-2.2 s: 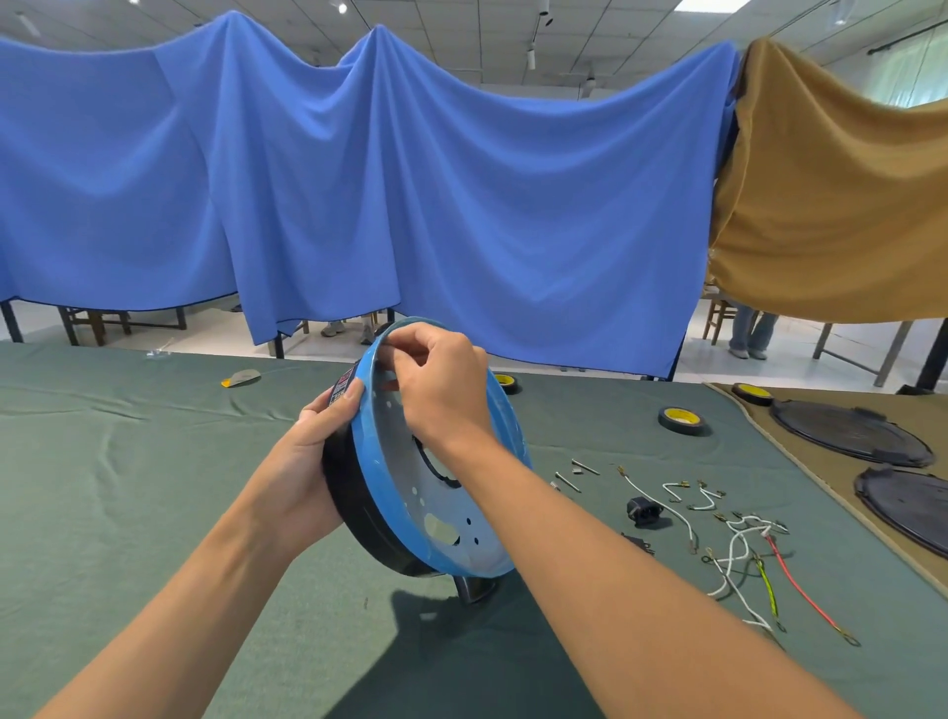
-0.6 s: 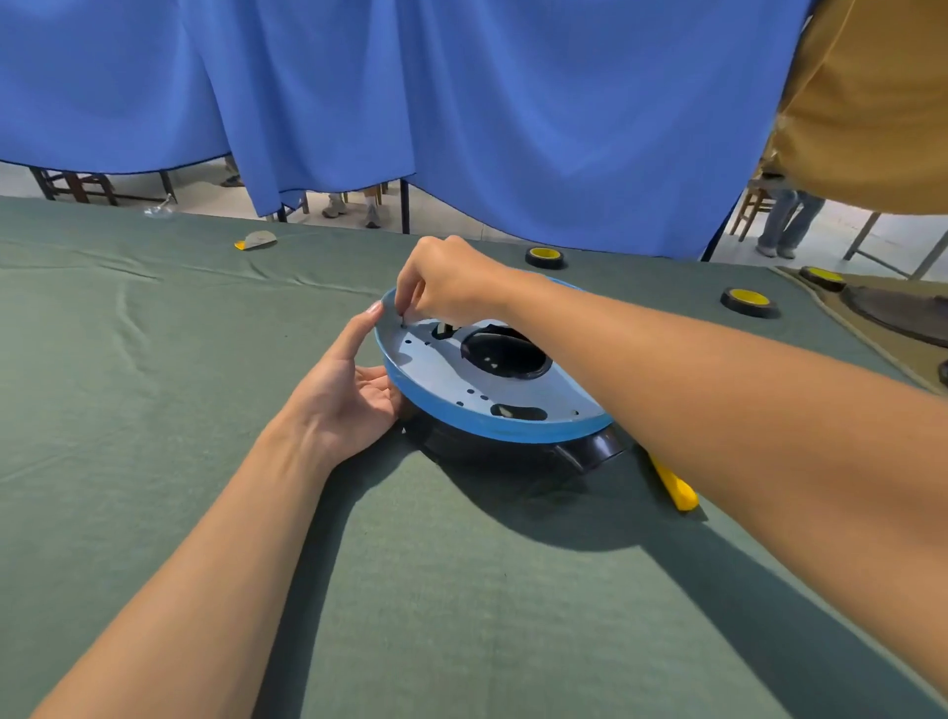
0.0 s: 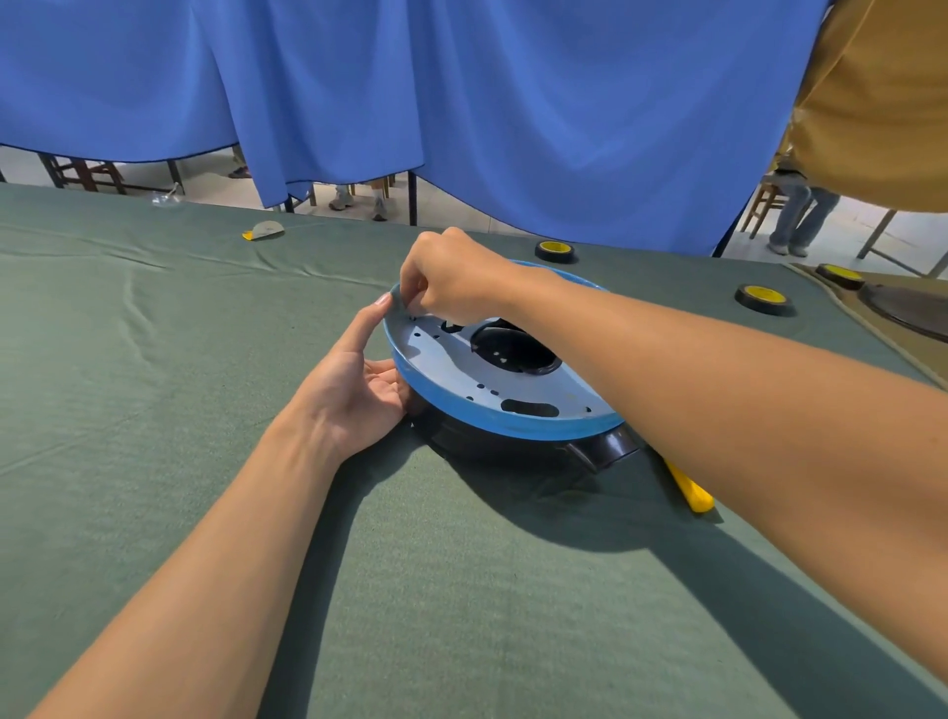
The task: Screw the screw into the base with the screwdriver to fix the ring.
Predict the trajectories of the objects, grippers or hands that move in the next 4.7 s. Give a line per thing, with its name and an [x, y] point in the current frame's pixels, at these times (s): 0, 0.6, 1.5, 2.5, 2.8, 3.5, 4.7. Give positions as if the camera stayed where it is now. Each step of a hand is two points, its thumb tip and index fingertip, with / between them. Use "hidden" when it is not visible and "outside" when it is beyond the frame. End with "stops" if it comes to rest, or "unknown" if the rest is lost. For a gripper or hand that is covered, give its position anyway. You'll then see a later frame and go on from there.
black round base with blue ring plate: [507, 374] [524, 361] [509, 356] [508, 359] [510, 361] [522, 362] [562, 417]
yellow-handled screwdriver: [683, 479] [683, 479] [732, 490] [657, 370] [589, 348] [530, 226] [487, 245]
small metal screw: [413, 317] [412, 321] [412, 321] [412, 321] [412, 321] [412, 321] [451, 342]
left hand: [402, 298]/[438, 335] [399, 296]/[437, 342] [396, 295]/[433, 340] [394, 298]/[434, 340] [396, 299]/[437, 340] [401, 307]/[428, 350] [438, 327]/[472, 374]
right hand: [411, 303]/[400, 301] [498, 255]/[520, 280] [651, 443]/[678, 429] [627, 320]/[608, 325] [575, 321]/[577, 329] [503, 235]/[523, 208] [460, 231]/[465, 181]

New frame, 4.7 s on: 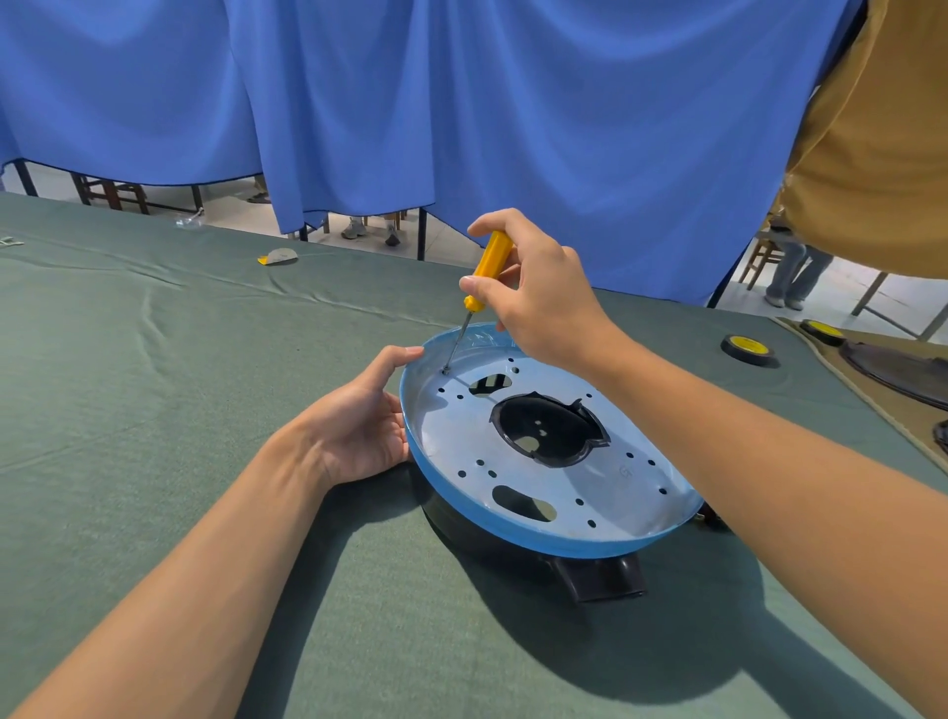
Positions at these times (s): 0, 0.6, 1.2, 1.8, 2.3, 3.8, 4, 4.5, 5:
yellow-handled screwdriver: [478, 289] [450, 287] [463, 289] [469, 289] stops
right hand: [458, 273]/[465, 229] [419, 245]/[464, 250] [445, 259]/[465, 257] [434, 260]/[469, 256] [447, 271]/[464, 242] [471, 269]/[483, 271] [445, 291]/[485, 283] [446, 270]/[471, 269] [460, 278]/[477, 281]

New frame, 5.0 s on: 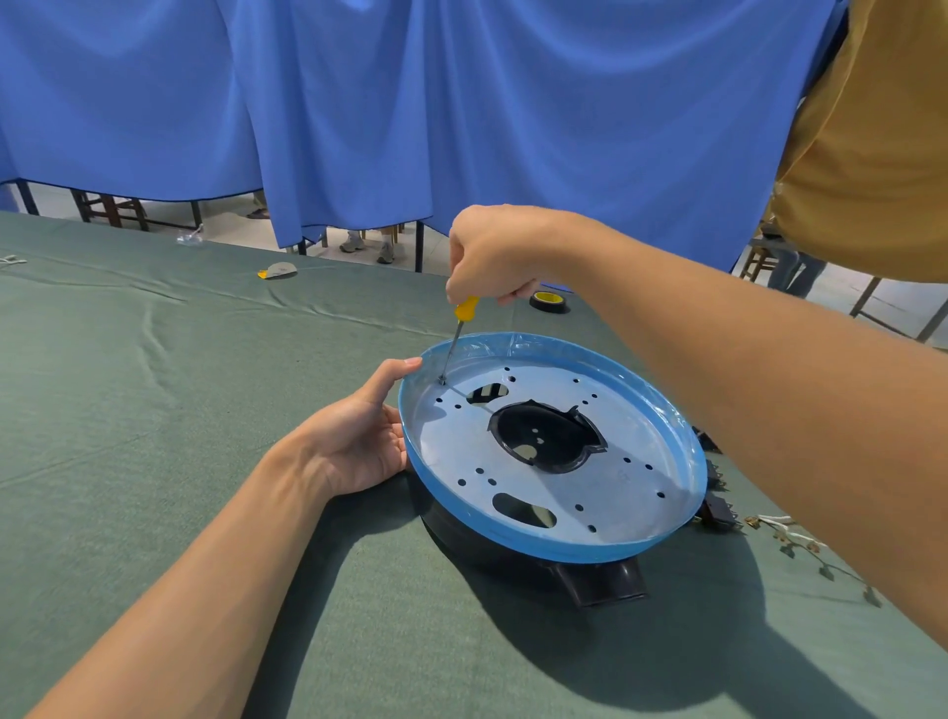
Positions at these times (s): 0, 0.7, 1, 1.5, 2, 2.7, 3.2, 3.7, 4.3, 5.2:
black round base with blue ring plate: [550, 452] [561, 469] [561, 481] stops
yellow-handled screwdriver: [467, 305] [445, 312] [442, 330] [447, 339] [450, 344] [451, 348] [444, 342] [441, 340] [437, 349] [449, 339]
small metal screw: [441, 381] [439, 398] [435, 413] [437, 422] stops
left hand: [429, 366]/[457, 409] [439, 372]/[437, 434] [437, 406]/[431, 441] [432, 396]/[433, 379] [466, 386]/[454, 385] [468, 381]/[465, 389] [459, 383]/[463, 389] [448, 373]/[465, 399] [452, 375]/[457, 396] [457, 405]/[465, 402]
right hand: [456, 287]/[473, 290] [438, 310]/[417, 298] [435, 327]/[415, 318] [431, 335]/[419, 324] [444, 317]/[454, 307] [457, 305]/[466, 308] [424, 314]/[451, 318] [424, 325]/[433, 320] [417, 334]/[430, 328] [421, 320]/[463, 314]

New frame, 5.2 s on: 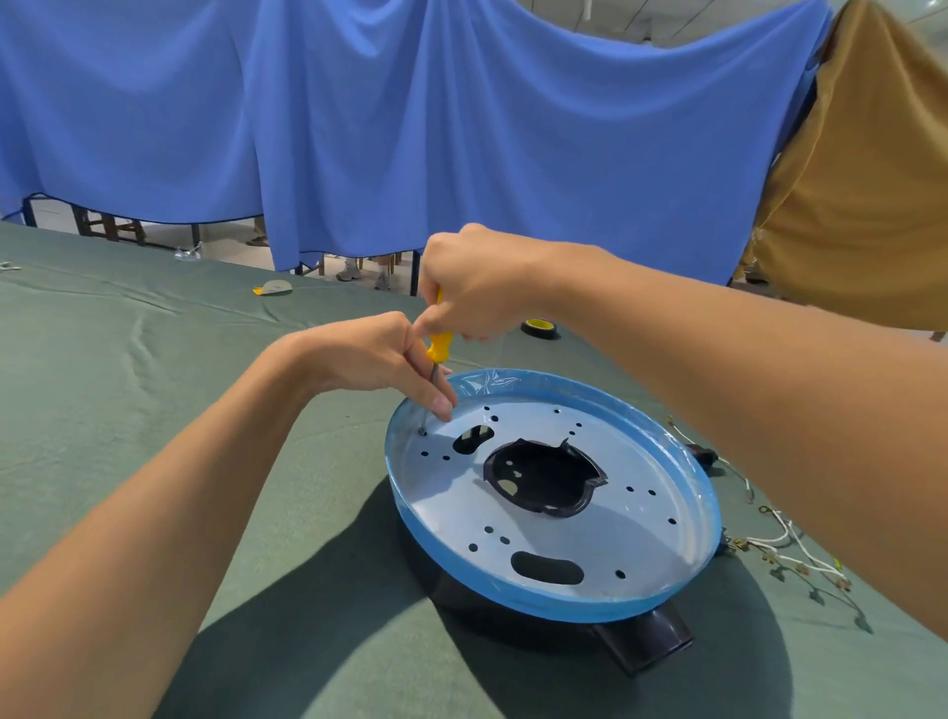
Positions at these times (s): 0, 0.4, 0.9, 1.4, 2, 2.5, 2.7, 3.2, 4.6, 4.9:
left hand: [445, 415]/[454, 412] [453, 396]/[445, 396] [449, 394]/[454, 401] [445, 400]/[449, 399] [443, 391]/[455, 396] [443, 400]/[451, 400] [442, 393]/[452, 402] [452, 396]/[449, 391] [443, 401]/[448, 399] [445, 418]/[443, 403]
right hand: [413, 328]/[454, 322] [412, 320]/[451, 325] [402, 328]/[417, 318] [421, 310]/[444, 311] [400, 331]/[422, 329] [442, 312]/[462, 328] [430, 351]/[439, 340] [426, 327]/[460, 348] [421, 350]/[433, 351] [434, 319]/[448, 342]

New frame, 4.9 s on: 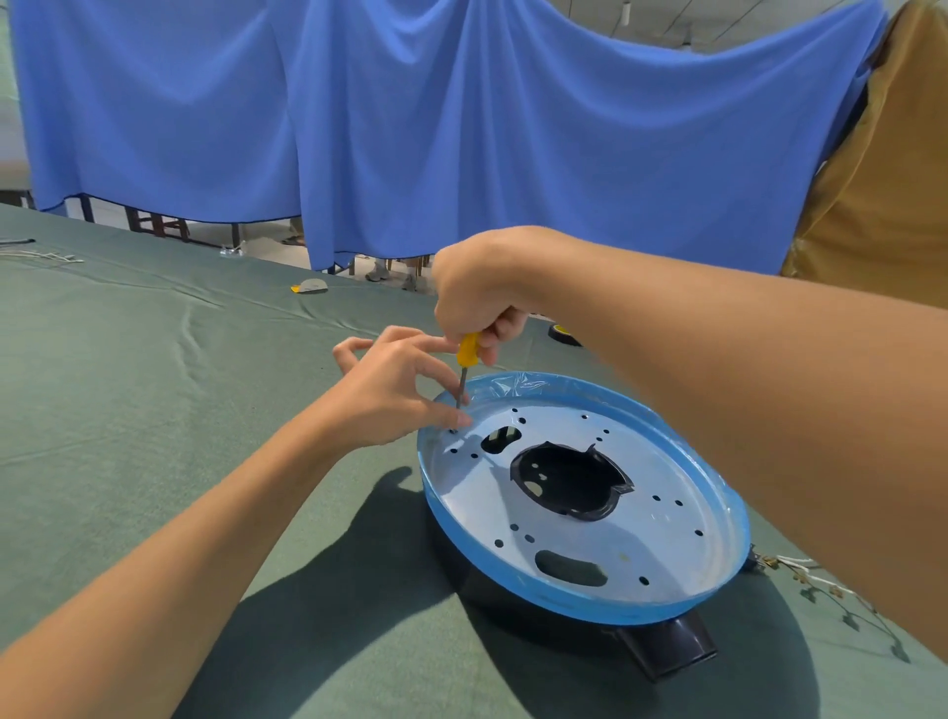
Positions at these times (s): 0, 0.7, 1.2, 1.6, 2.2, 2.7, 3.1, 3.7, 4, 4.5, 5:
left hand: [475, 418]/[473, 404] [458, 422]/[446, 425] [457, 422]/[450, 420] [483, 391]/[470, 381] [477, 392]/[473, 381] [478, 393]/[479, 401] [472, 394]/[478, 401] [484, 395]/[480, 388] [476, 388]/[485, 392] [481, 395]/[489, 389] [477, 395]/[479, 390]
right hand: [469, 321]/[482, 344] [448, 324]/[477, 327] [457, 345]/[461, 336] [448, 340]/[462, 342] [442, 320]/[476, 324] [452, 328]/[471, 331] [449, 329]/[462, 329] [447, 321]/[476, 320] [448, 326]/[462, 325] [463, 317]/[479, 320] [446, 313]/[477, 314]

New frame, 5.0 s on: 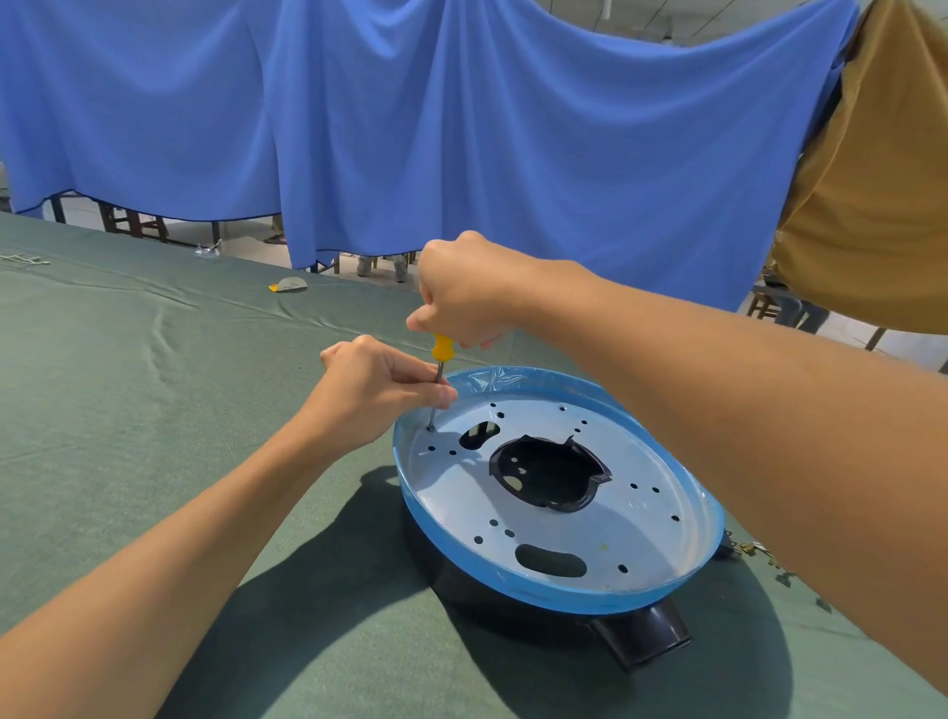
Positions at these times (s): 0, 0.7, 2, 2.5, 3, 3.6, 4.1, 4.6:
right hand: [419, 309]/[450, 309] [437, 310]/[450, 308] [427, 321]/[437, 312] [416, 316]/[446, 311] [424, 327]/[423, 319] [409, 336]/[432, 332] [446, 319]/[450, 322] [435, 318]/[449, 324]

